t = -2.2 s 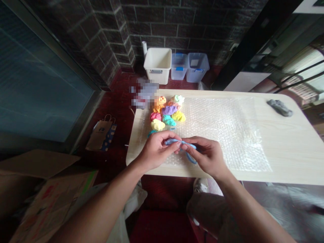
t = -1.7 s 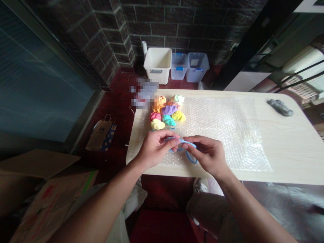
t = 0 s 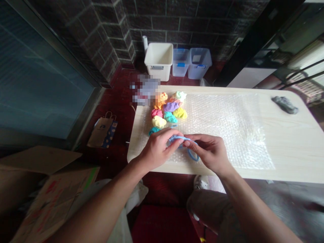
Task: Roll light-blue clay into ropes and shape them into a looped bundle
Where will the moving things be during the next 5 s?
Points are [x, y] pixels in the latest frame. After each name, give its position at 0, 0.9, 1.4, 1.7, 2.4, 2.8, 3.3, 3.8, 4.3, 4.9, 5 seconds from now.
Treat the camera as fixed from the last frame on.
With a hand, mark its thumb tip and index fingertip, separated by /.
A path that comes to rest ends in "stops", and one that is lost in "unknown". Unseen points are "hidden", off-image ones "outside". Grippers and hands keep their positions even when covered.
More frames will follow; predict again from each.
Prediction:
left hand: [183, 140]/[183, 139] [185, 139]/[184, 139] [186, 142]/[184, 142] [186, 143]/[185, 138] [185, 140]/[184, 138] [185, 141]/[184, 135] [186, 142]/[185, 134] [186, 142]/[185, 137] [186, 139]/[183, 138] [186, 142]/[184, 141] [187, 145]/[185, 140]

